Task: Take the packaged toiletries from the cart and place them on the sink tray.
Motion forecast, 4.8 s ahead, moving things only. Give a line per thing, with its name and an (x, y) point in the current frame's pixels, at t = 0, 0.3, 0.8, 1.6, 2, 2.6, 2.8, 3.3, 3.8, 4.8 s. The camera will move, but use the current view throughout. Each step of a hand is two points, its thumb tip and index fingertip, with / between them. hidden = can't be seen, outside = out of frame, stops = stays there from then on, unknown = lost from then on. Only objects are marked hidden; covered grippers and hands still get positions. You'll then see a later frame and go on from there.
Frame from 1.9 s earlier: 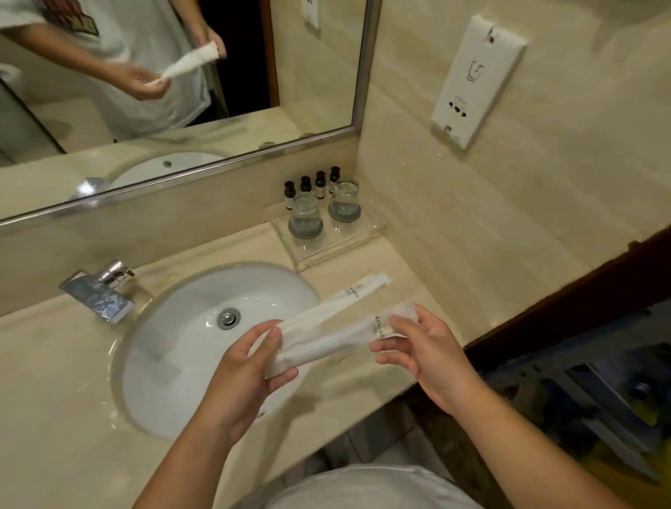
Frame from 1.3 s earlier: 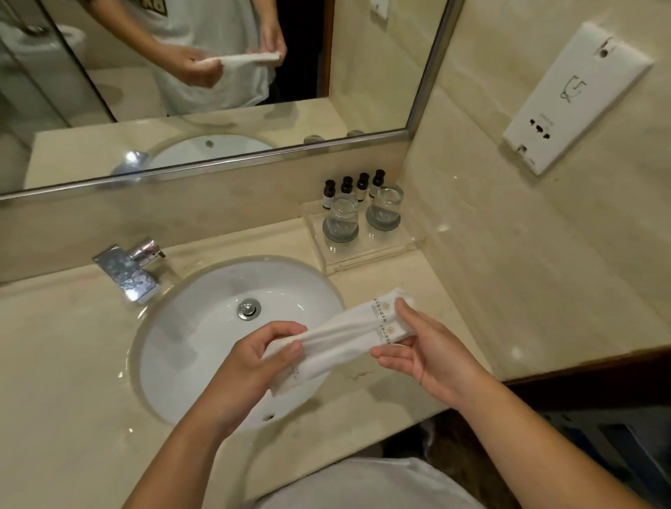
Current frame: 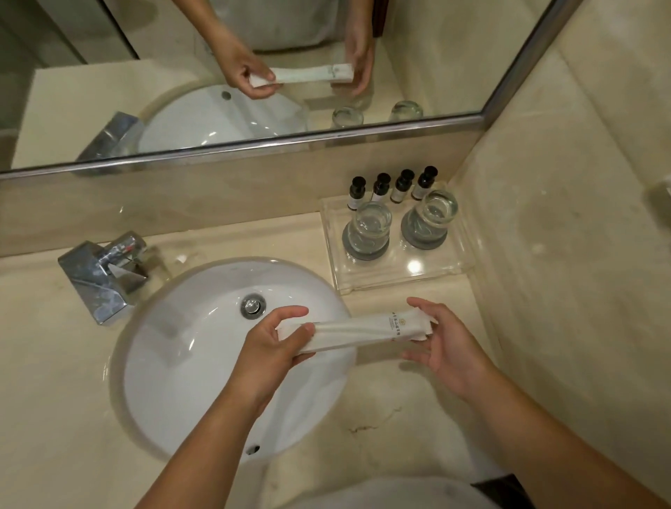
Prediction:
long white toothbrush packets: (354, 331) (341, 323) (333, 324) (342, 341) (355, 330) (397, 295) (399, 294) (399, 282) stops
clear acrylic tray drawer: (397, 253) (397, 253) (395, 264) (410, 317) (411, 320) (404, 321) stops
left hand: (312, 324)/(311, 311) (296, 319)/(293, 304) (285, 323)/(283, 307) (297, 340)/(297, 323) (315, 325)/(312, 312) (369, 292)/(372, 291) (371, 293)/(372, 291) (380, 316)/(376, 302) (384, 305)/(375, 293) (379, 334)/(375, 306)
right hand: (417, 309)/(404, 303) (421, 285)/(419, 286) (414, 291)/(404, 294) (434, 347)/(424, 358) (435, 345)/(435, 373) (419, 287)/(411, 299) (415, 287)/(413, 294) (417, 277)/(412, 286) (438, 277)/(429, 286) (448, 316)/(441, 316)

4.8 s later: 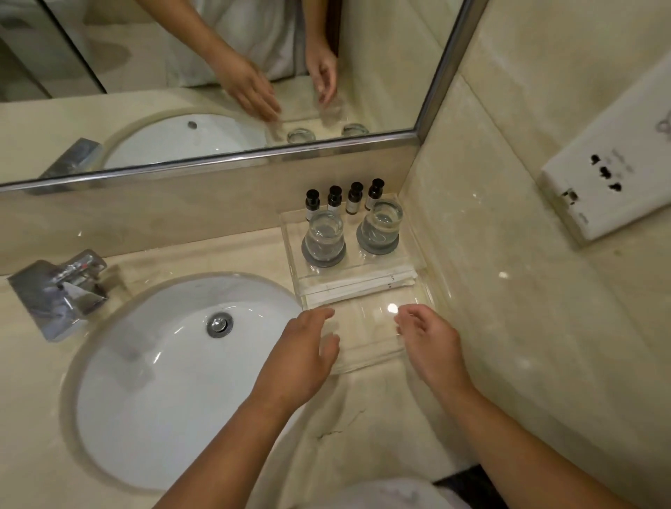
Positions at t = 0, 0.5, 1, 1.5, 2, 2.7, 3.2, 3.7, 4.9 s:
left hand: (335, 333)/(332, 307) (380, 456)/(372, 386) outside outside outside outside outside outside outside
right hand: (401, 313)/(395, 314) (416, 462)/(444, 404) outside outside outside outside outside outside outside

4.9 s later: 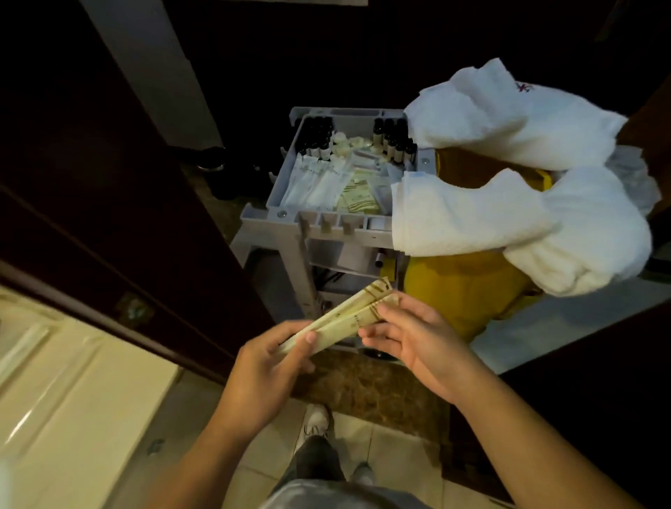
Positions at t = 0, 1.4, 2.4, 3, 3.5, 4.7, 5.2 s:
long yellow packets: (338, 320) outside (13, 392) (18, 382) (16, 380) stops
left hand: (311, 336)/(326, 325) outside outside outside outside outside (117, 408)/(122, 368)
right hand: (378, 306)/(367, 296) outside/(1, 404) (23, 366)/(44, 345) (22, 369)/(36, 351) (13, 368)/(20, 352) outside/(40, 378) (143, 403)/(166, 354)

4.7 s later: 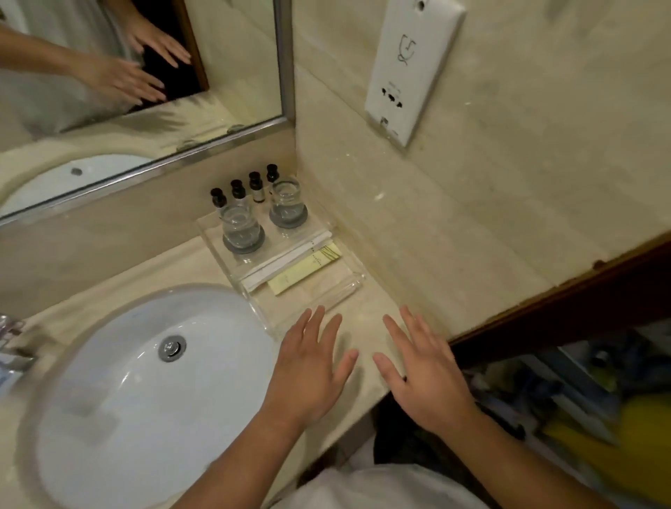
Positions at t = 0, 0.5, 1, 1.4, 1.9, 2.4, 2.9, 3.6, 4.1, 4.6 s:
small yellow sachets: hidden hidden hidden hidden outside outside outside outside outside (606, 450)
left hand: (354, 348)/(338, 310) (508, 426)/(479, 366) outside outside outside outside outside outside outside outside
right hand: (380, 353)/(387, 313) (520, 432)/(520, 381) outside outside outside outside outside outside outside outside

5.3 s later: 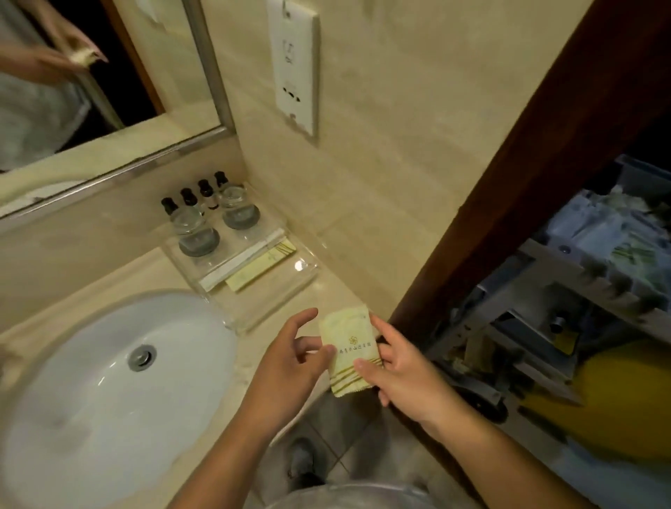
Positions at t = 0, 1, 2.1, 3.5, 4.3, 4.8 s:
small yellow sachets: (351, 351) (249, 307) (230, 297) stops
left hand: (333, 342)/(319, 307) (232, 304)/(209, 281) (226, 301)/(215, 285) (219, 293)/(210, 279) (318, 343)/(311, 307) (498, 394)/(474, 346)
right hand: (354, 364)/(366, 313) (245, 293)/(242, 288) (230, 291)/(233, 283) (257, 283)/(258, 265) (335, 354)/(343, 316) (540, 400)/(527, 352)

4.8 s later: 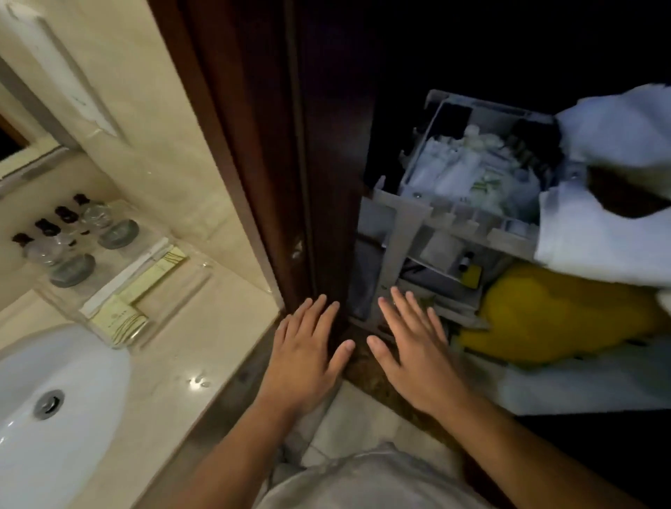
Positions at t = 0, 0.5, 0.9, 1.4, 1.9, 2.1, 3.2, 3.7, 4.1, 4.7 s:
frosted white razor packets: hidden (520, 195) (520, 195) (520, 195) (528, 190) (529, 187) (605, 209) (587, 325) (527, 349) (373, 339)
left hand: (350, 339)/(335, 303) (487, 296)/(464, 256) (512, 233)/(497, 206) (527, 176)/(512, 160) (545, 168)/(526, 160) (543, 173)/(530, 161) (652, 154)/(669, 116) (604, 345)/(582, 298) (547, 384)/(512, 315) (359, 372)/(339, 314)
right hand: (374, 334)/(381, 295) (522, 292)/(528, 255) (543, 230)/(553, 204) (539, 176)/(551, 171) (524, 187)/(529, 188) (524, 188)/(525, 183) (652, 167)/(657, 146) (639, 299)/(638, 284) (567, 331)/(573, 323) (394, 322)/(408, 301)

